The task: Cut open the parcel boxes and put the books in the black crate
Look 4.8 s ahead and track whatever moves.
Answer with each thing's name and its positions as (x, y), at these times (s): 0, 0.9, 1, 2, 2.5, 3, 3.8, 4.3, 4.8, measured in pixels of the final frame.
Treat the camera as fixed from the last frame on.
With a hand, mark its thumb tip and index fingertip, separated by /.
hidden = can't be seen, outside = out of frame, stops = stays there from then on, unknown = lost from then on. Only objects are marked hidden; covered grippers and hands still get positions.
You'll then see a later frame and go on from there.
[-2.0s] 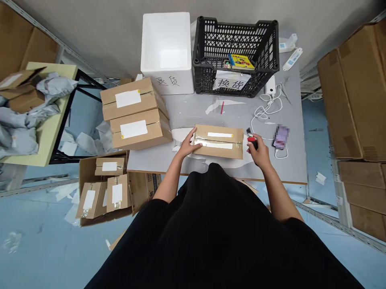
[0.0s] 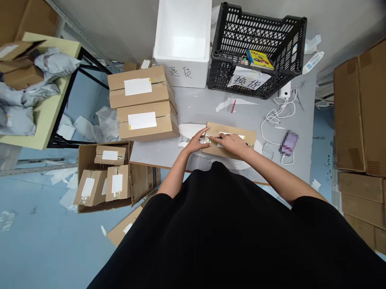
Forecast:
red and black utility knife: (221, 138) (221, 139) (221, 140) (248, 145) (261, 149) (263, 150) (269, 152) (264, 157) (265, 158)
left hand: (211, 145)/(210, 127) (210, 146)/(210, 127) (210, 146)/(210, 126) (211, 146)/(210, 126) (211, 146)/(210, 127) (211, 146)/(210, 127) (211, 145)/(210, 127) (235, 153)/(231, 137) (246, 164)/(246, 142)
right hand: (223, 142)/(210, 137) (224, 144)/(211, 139) (223, 144)/(211, 139) (251, 149)/(237, 144) (270, 154)/(251, 147) (271, 155)/(253, 148) (272, 155)/(264, 146) (264, 150)/(260, 140) (263, 150)/(259, 140)

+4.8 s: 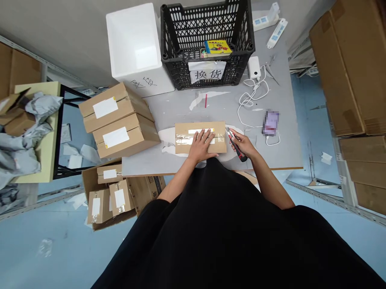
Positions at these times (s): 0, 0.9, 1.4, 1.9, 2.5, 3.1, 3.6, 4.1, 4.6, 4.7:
red and black utility knife: (237, 145) (238, 148) (239, 150) (240, 149) (239, 156) (238, 161) (230, 152) (228, 151) (226, 157) (226, 157)
left hand: (219, 155)/(215, 134) (219, 155)/(216, 134) (219, 155)/(216, 134) (218, 143)/(216, 129) (218, 142)/(217, 128) (217, 140)/(215, 127) (172, 129)/(173, 126) (172, 124)/(177, 122) (171, 127)/(177, 125) (169, 129)/(175, 127)
right hand: (231, 138)/(230, 129) (231, 142)/(228, 134) (233, 145)/(229, 136) (233, 144)/(229, 135) (232, 150)/(229, 141) (235, 151)/(234, 144) (230, 150)/(233, 148) (230, 149)/(233, 147) (226, 140)/(222, 138) (228, 132)/(223, 133)

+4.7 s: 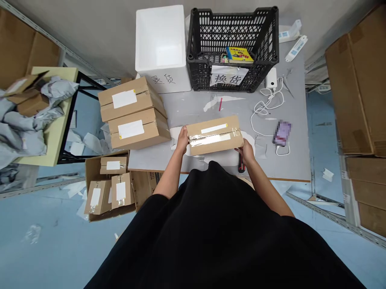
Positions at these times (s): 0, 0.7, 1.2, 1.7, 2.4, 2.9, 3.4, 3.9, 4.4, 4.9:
red and black utility knife: (241, 162) (241, 162) (241, 162) (241, 162) (241, 162) (244, 157) (251, 150) (257, 148) (257, 150) (256, 152)
left hand: (186, 127)/(191, 126) (197, 159)/(196, 156) (200, 125)/(199, 121) (202, 110)/(208, 118) (185, 152)/(188, 147) (194, 146)/(186, 139) (230, 158)/(225, 139) stops
right hand: (243, 137)/(237, 138) (238, 116)/(232, 121) (230, 157)/(228, 152) (223, 165)/(224, 157) (232, 132)/(228, 129) (241, 158)/(247, 156) (243, 151)/(245, 143) (246, 148)/(245, 138) (246, 150)/(245, 138) (247, 154)/(243, 142)

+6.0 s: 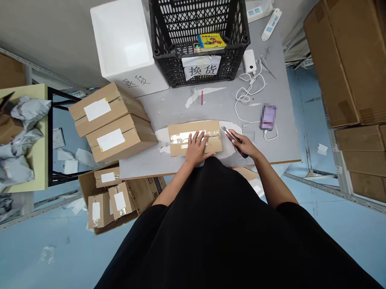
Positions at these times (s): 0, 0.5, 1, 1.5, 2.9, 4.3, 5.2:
taped cardboard parcel box: hidden (195, 138) (195, 138) (195, 138) (198, 138) (202, 138) (213, 134)
red and black utility knife: (235, 142) (234, 141) (234, 143) (237, 147) (244, 154) (240, 151) (240, 151)
right hand: (232, 142)/(229, 130) (232, 141)/(228, 129) (230, 143)/(227, 132) (233, 147)/(226, 137) (238, 153)/(239, 152) unknown

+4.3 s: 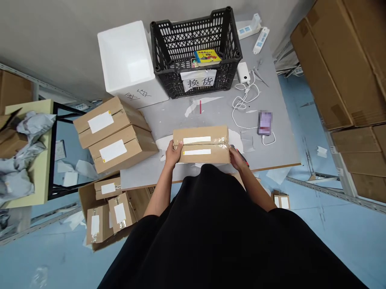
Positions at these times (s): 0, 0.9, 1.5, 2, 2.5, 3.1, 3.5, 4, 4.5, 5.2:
taped cardboard parcel box: (201, 145) (212, 141) (206, 148) (204, 147) (204, 144) (204, 144) (203, 144) stops
red and black utility knife: (241, 157) (241, 157) (241, 157) (241, 157) (241, 157) (241, 157) (241, 157) (237, 154) (238, 153) (200, 148)
left hand: (182, 142)/(180, 142) (183, 141)/(196, 143) (177, 148)/(184, 150) stops

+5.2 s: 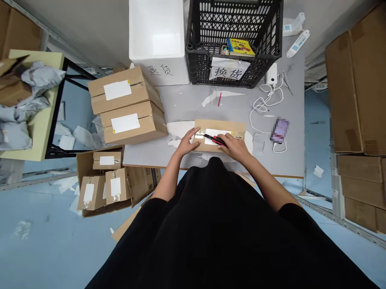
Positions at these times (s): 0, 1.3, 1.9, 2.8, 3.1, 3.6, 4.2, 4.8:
red and black utility knife: (217, 140) (211, 135) (220, 136) (253, 138) (255, 139) (258, 140) (255, 147) (255, 147)
left hand: (201, 144)/(201, 129) (199, 143)/(199, 128) (199, 143)/(199, 128) (199, 143)/(199, 128) (199, 143)/(199, 128) (200, 143)/(199, 128) (211, 148)/(201, 129) (238, 156)/(240, 134)
right hand: (220, 146)/(218, 137) (212, 138)/(201, 135) (223, 140)/(210, 136) (256, 145)/(241, 137) (257, 145)/(244, 136) (265, 147)/(252, 139) (253, 145)/(251, 132) (253, 145)/(251, 133)

